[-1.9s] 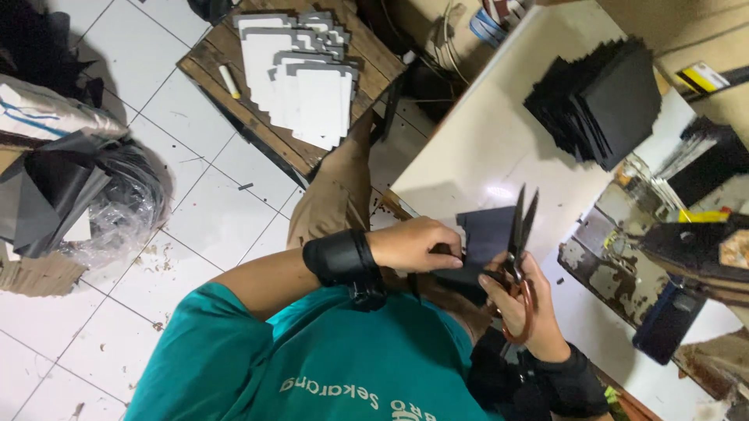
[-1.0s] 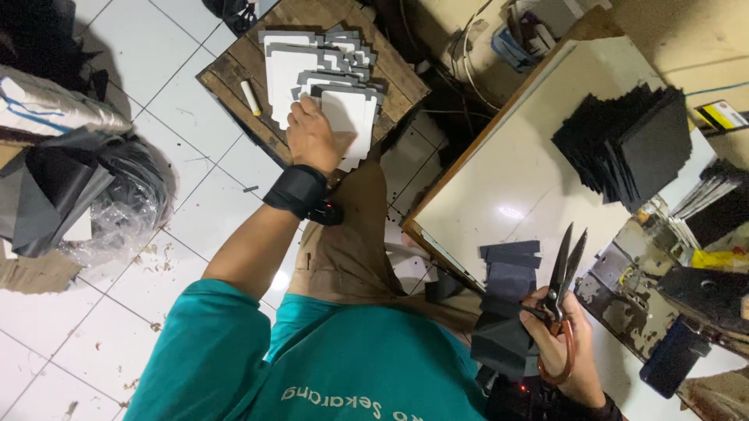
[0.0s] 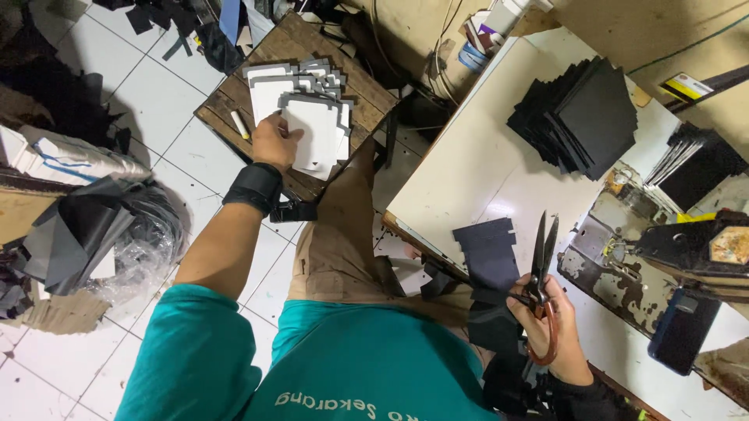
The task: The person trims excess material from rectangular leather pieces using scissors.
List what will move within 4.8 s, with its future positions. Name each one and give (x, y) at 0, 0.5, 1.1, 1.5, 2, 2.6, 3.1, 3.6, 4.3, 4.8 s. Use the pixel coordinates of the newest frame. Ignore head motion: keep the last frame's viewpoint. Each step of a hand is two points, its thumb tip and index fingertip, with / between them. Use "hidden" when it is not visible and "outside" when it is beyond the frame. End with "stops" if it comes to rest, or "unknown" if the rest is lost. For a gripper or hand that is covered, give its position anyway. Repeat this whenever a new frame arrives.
white rectangular panel with gray edging: (311, 131) (309, 128) (316, 100) (452, 151) (492, 169) (494, 171) (491, 170) (487, 170) (477, 167) (436, 150)
left hand: (302, 132)/(286, 132) (321, 140)/(274, 112) (315, 98)/(302, 93) (434, 156)/(438, 138) (469, 173)/(475, 146) (472, 175)/(478, 143) (470, 174)/(476, 143) (468, 174)/(472, 139) (460, 172)/(465, 140) (421, 161)/(427, 133)

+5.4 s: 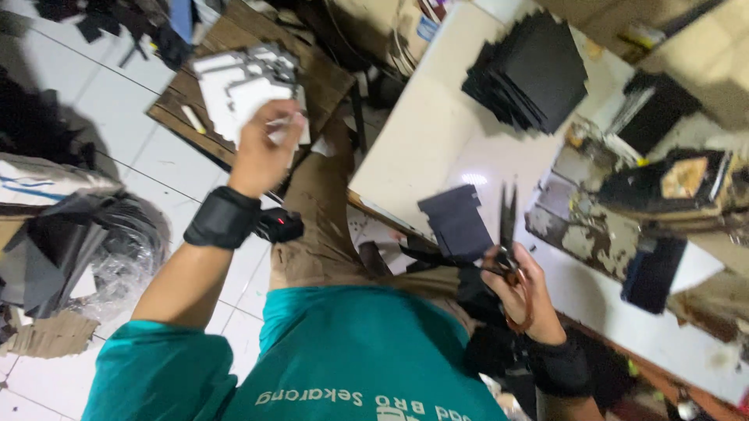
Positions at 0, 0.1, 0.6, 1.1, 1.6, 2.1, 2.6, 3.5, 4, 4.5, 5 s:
large scissors with reddish-brown handles: (507, 260) (500, 269) (536, 258) (560, 217) (476, 272) (475, 257) (554, 229) (484, 257) (566, 223) (472, 264) (494, 252)
bundle of linked black leather pieces: (480, 295) (482, 308) (472, 277) (433, 268) (410, 241) (403, 245) (416, 263) (414, 252) (417, 242) (411, 239) (437, 283)
left hand: (301, 120)/(297, 108) (378, 175)/(384, 169) (447, 269)/(448, 261) (430, 237)/(423, 243) (417, 219)/(414, 225) (412, 224)/(407, 232) (417, 235)/(408, 241) (420, 241)/(416, 247) (424, 220)/(421, 224) (418, 220)/(416, 225) (440, 268)/(432, 274)
right hand: (484, 275)/(490, 258) (478, 284)/(485, 268) (505, 282)/(515, 261) (524, 234)/(542, 220) (482, 279)/(462, 288) (475, 267)/(463, 273) (513, 239)/(535, 226) (469, 273)/(468, 262) (528, 231)/(555, 223) (476, 270)/(461, 280) (463, 276)/(476, 261)

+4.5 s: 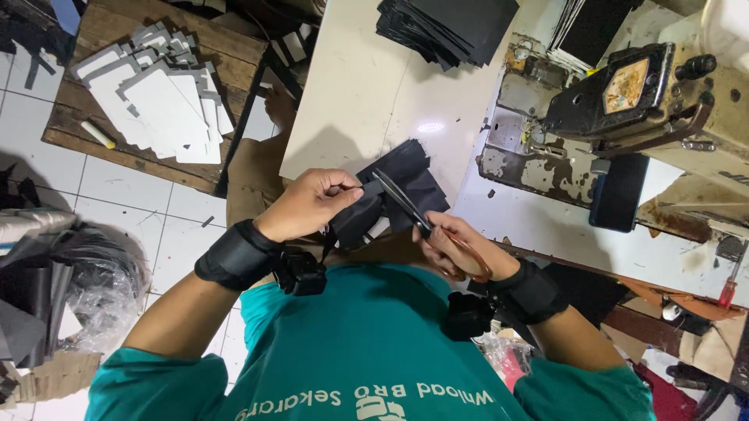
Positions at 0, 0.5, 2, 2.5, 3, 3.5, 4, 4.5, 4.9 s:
large scissors with reddish-brown handles: (424, 225) (439, 209) (434, 208) (497, 165) (439, 226) (426, 221) (498, 169) (426, 235) (423, 228)
bundle of linked black leather pieces: (357, 215) (389, 255) (384, 246) (372, 227) (359, 205) (354, 215) (367, 235) (360, 211) (355, 216)
left hand: (359, 195)/(359, 199) (388, 238)/(384, 246) (393, 233)/(390, 239) (365, 205)/(365, 213) (353, 187)/(354, 194) (352, 204)/(347, 212) (363, 210)/(361, 218) (356, 193)/(355, 200) (354, 200)/(351, 207)
right hand: (428, 230)/(417, 244) (414, 240)/(423, 222) (410, 238)/(419, 217) (462, 189)/(477, 177) (448, 231)/(432, 241) (426, 234)/(420, 241) (459, 189)/(477, 168) (434, 242)/(419, 251) (426, 237)/(420, 247)

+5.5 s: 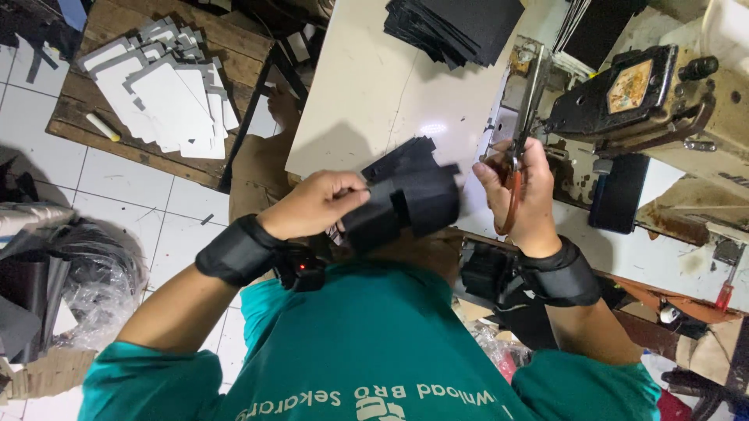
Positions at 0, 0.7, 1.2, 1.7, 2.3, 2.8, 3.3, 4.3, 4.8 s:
large scissors with reddish-brown handles: (518, 146) (422, 227) (433, 215) (461, 218) (434, 216) (510, 158) (427, 226) (439, 221) (424, 227)
bundle of linked black leather pieces: (372, 219) (362, 219) (392, 257) (364, 211) (374, 233) (370, 215) (366, 220) (367, 206) (364, 215)
left hand: (367, 198)/(367, 206) (359, 203)/(359, 212) (391, 251)/(387, 253) (361, 195)/(361, 204) (373, 222)/(371, 227) (365, 193)/(361, 202) (364, 199)/(357, 208) (362, 194)/(362, 202) (362, 202)/(359, 210)
right hand: (475, 166)/(496, 153) (427, 239)/(418, 248) (412, 244)/(418, 226) (456, 220)/(447, 221) (421, 241)/(422, 225) (472, 174)/(496, 156) (431, 234)/(420, 244) (446, 236)/(434, 242) (424, 238)/(418, 246)

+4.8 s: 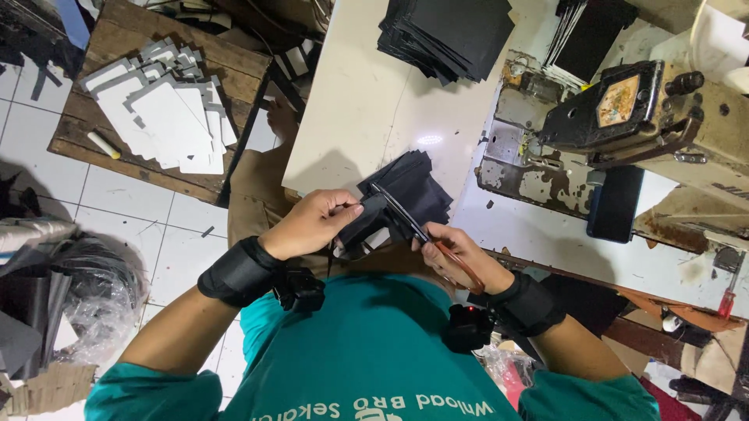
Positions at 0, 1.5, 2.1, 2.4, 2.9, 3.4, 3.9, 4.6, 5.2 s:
large scissors with reddish-brown handles: (421, 235) (430, 237) (430, 227) (497, 172) (423, 236) (431, 222) (477, 206) (429, 225) (488, 191)
bundle of linked black leather pieces: (362, 225) (361, 224) (386, 268) (371, 243) (360, 223) (386, 254) (368, 215) (363, 231) (366, 214)
left hand: (359, 212)/(357, 219) (360, 200)/(357, 207) (389, 251)/(385, 253) (365, 214)/(361, 221) (358, 201)/(356, 208) (389, 244)/(385, 245) (364, 202)/(361, 210) (362, 219)/(358, 224) (366, 199)/(364, 209)
right hand: (421, 246)/(415, 254) (437, 248)/(426, 257) (414, 254)/(421, 235) (464, 188)/(480, 176) (425, 244)/(416, 254) (410, 250)/(418, 229) (460, 213)/(460, 203) (426, 244)/(423, 240) (459, 197)/(472, 183)

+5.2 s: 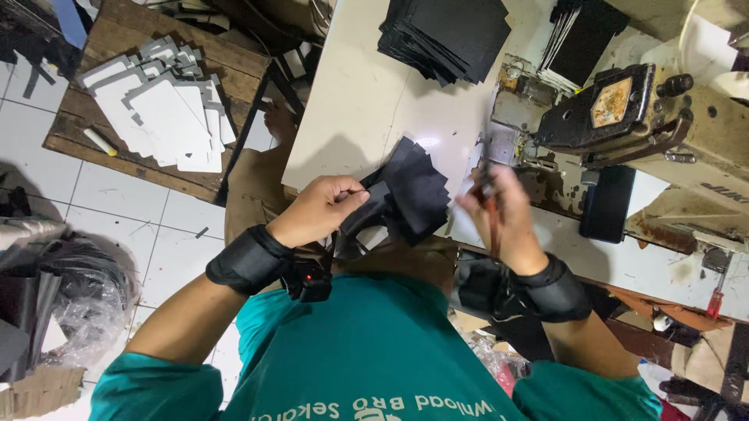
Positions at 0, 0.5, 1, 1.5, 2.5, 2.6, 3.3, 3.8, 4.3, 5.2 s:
large scissors with reddish-brown handles: (488, 189) (422, 234) (447, 219) (434, 242) (496, 175) (493, 182) (421, 233) (428, 223) (484, 186) (433, 218)
bundle of linked black leather pieces: (366, 212) (358, 225) (399, 259) (362, 227) (372, 243) (371, 221) (364, 226) (376, 236) (368, 218) (385, 257)
left hand: (366, 197)/(364, 207) (360, 205)/(356, 214) (385, 250)/(379, 256) (364, 198)/(361, 205) (366, 218)/(360, 225) (366, 200)/(362, 210) (359, 209)/(360, 216) (374, 228)/(372, 237) (365, 202)/(363, 212) (388, 246)/(388, 248)
right hand: (460, 196)/(473, 182) (425, 243)/(417, 252) (423, 246)/(431, 226) (440, 254)/(426, 259) (461, 192)/(478, 175) (461, 190)/(483, 174) (423, 246)/(417, 253) (413, 248)/(417, 229) (457, 194)/(475, 178) (409, 250)/(418, 229)

